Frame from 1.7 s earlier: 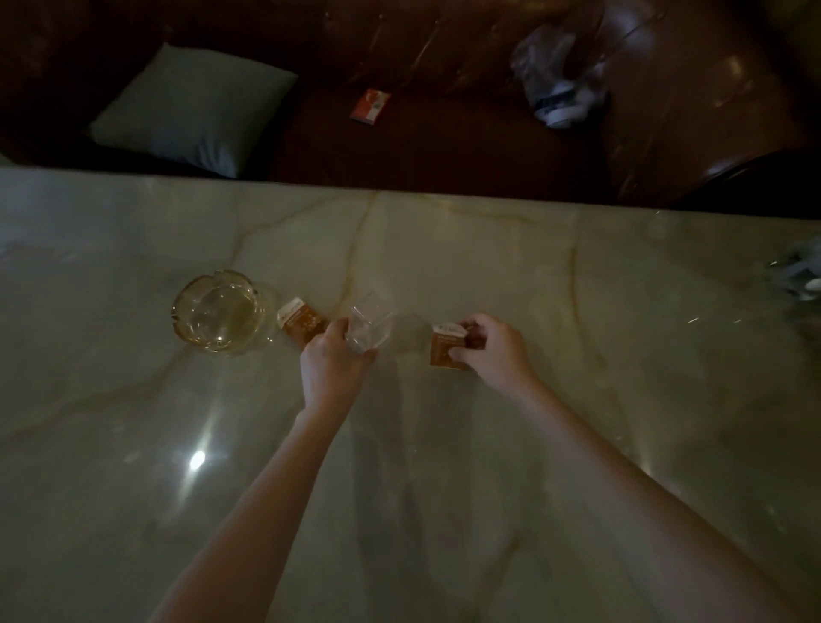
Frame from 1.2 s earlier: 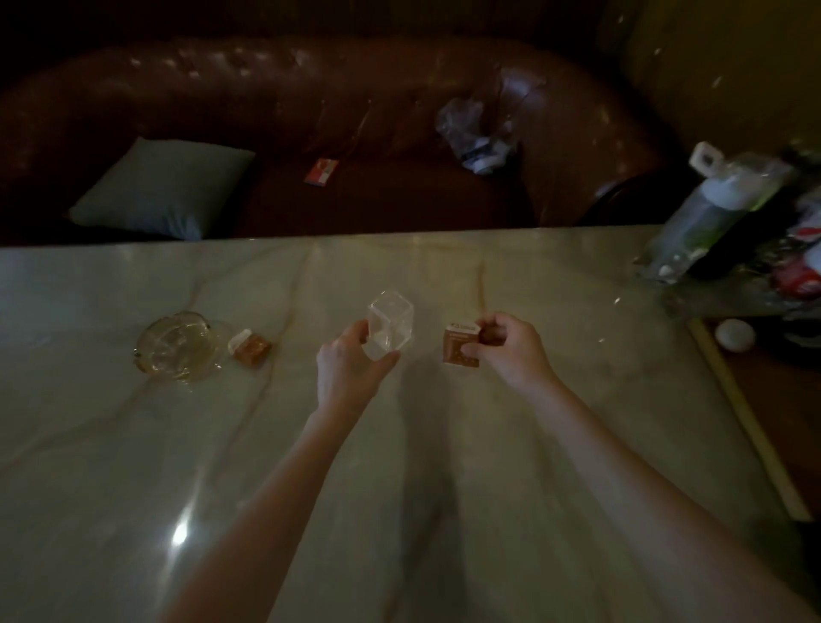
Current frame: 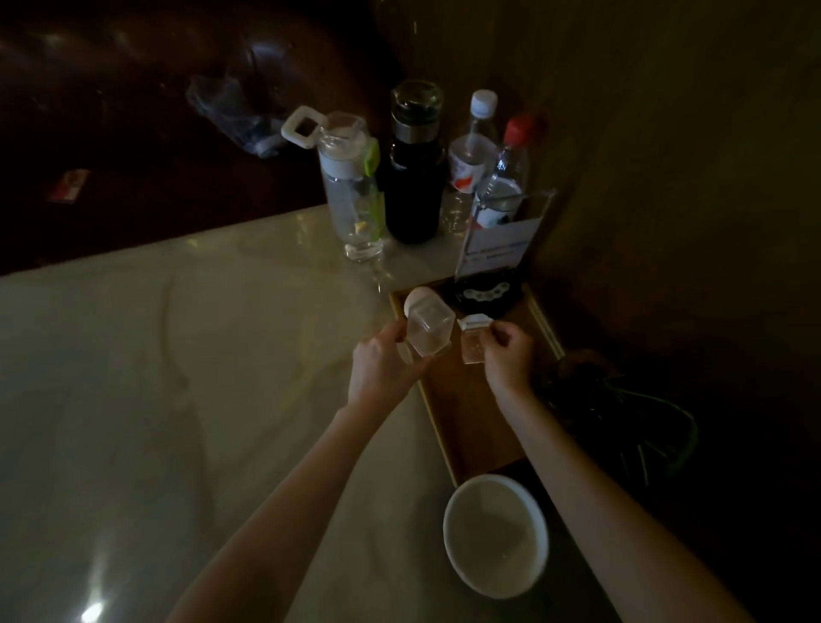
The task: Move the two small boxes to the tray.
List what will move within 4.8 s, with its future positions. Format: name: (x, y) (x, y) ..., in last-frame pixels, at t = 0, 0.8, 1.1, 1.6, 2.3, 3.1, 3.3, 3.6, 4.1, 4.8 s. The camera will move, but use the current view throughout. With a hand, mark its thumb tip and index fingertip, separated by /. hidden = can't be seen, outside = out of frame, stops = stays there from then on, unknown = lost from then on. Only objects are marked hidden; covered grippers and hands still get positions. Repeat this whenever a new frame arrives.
small brown box with white top: (476, 339) (481, 344) (483, 342) (508, 334) (519, 320) stops
left hand: (434, 349)/(410, 323) (435, 362)/(421, 331) (435, 362)/(418, 324) (427, 356)/(415, 325) (424, 357)/(412, 324) (419, 354)/(409, 323) (417, 354)/(409, 323) (417, 354)/(410, 323) (359, 387)/(361, 349) outside
right hand: (482, 328)/(484, 321) (496, 337)/(509, 322) (465, 376)/(474, 348) (471, 369)/(504, 337) (482, 342)/(521, 318) (455, 356)/(461, 324) (439, 360)/(440, 330) (439, 362)/(438, 331) (414, 372)/(411, 349) outside

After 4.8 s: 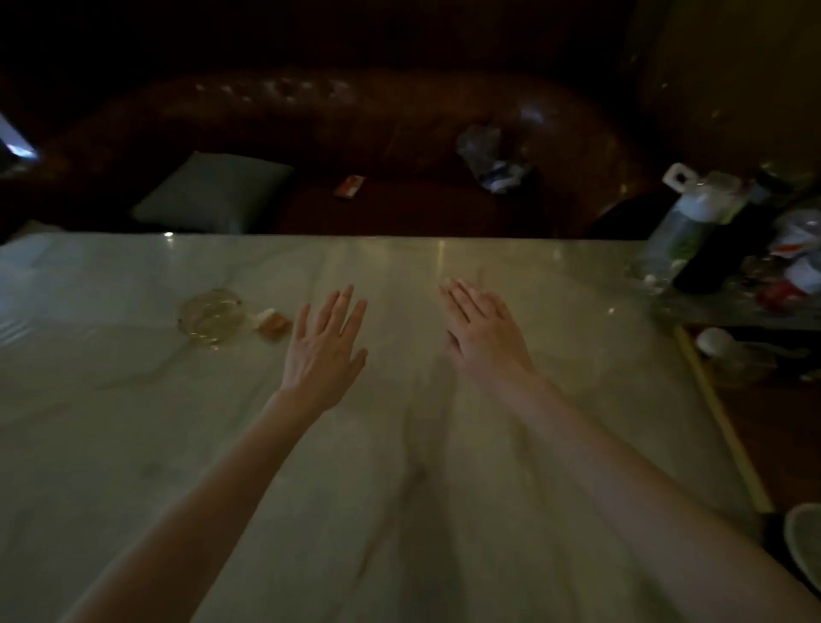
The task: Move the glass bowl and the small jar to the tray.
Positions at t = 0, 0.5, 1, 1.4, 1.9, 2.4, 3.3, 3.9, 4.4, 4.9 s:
small brown box with white top: (271, 324) (271, 324) (271, 324) (272, 322) (287, 323) (321, 334) (596, 374) (772, 413) (757, 407) (737, 392)
amber glass bowl: (212, 317) (212, 317) (212, 317) (211, 317) (210, 318) (250, 341) (507, 361) (684, 401) (743, 415) (743, 427)
left hand: (367, 345)/(362, 294) (212, 345)/(187, 295) (177, 317)/(172, 315) (185, 320)/(190, 325) (186, 329)/(186, 325) (223, 348)/(220, 349) (473, 363)/(469, 368) (651, 404)/(649, 405) (705, 413)/(713, 413) (707, 422)/(710, 421)
right hand: (447, 332)/(444, 295) (290, 331)/(302, 311) (259, 324)/(276, 298) (264, 324)/(276, 313) (275, 319)/(287, 313) (319, 330)/(319, 322) (610, 379)/(611, 367) (814, 422)/(814, 413) (801, 412)/(797, 405) (782, 396)/(782, 391)

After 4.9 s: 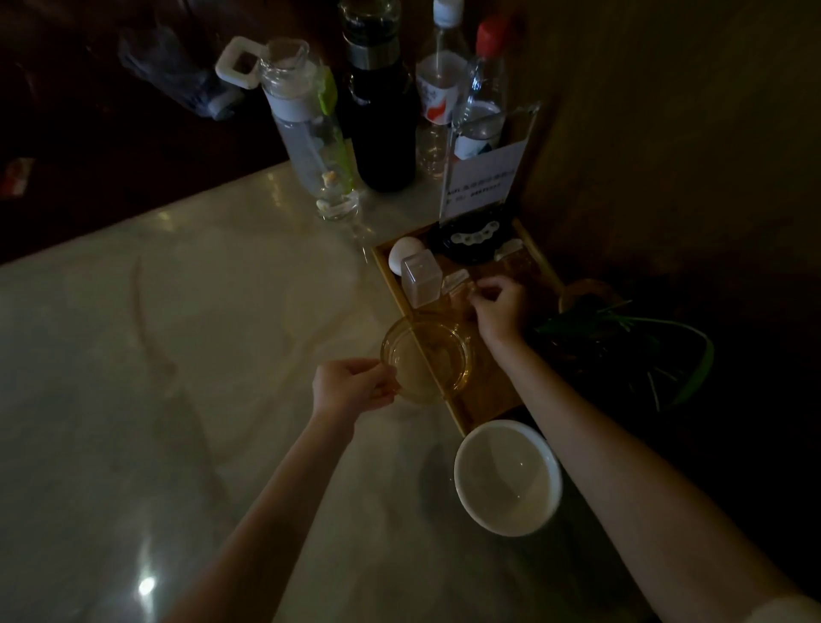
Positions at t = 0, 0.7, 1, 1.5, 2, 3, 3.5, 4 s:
amber glass bowl: (426, 358) (431, 356) (439, 356) (483, 361) (492, 366) (476, 368) stops
left hand: (391, 370)/(391, 369) (399, 363)/(393, 356) (403, 358)/(400, 347) (434, 353)/(437, 362) (439, 353)/(442, 354) (427, 346)/(423, 323) (431, 354)/(412, 312) (432, 352)/(415, 311)
right hand: (471, 294)/(475, 284) (489, 335)/(470, 340) (488, 347)/(473, 358) (532, 368)/(520, 358) (541, 372)/(527, 367) (487, 331)/(481, 305) (446, 305)/(456, 281) (447, 302)/(454, 278)

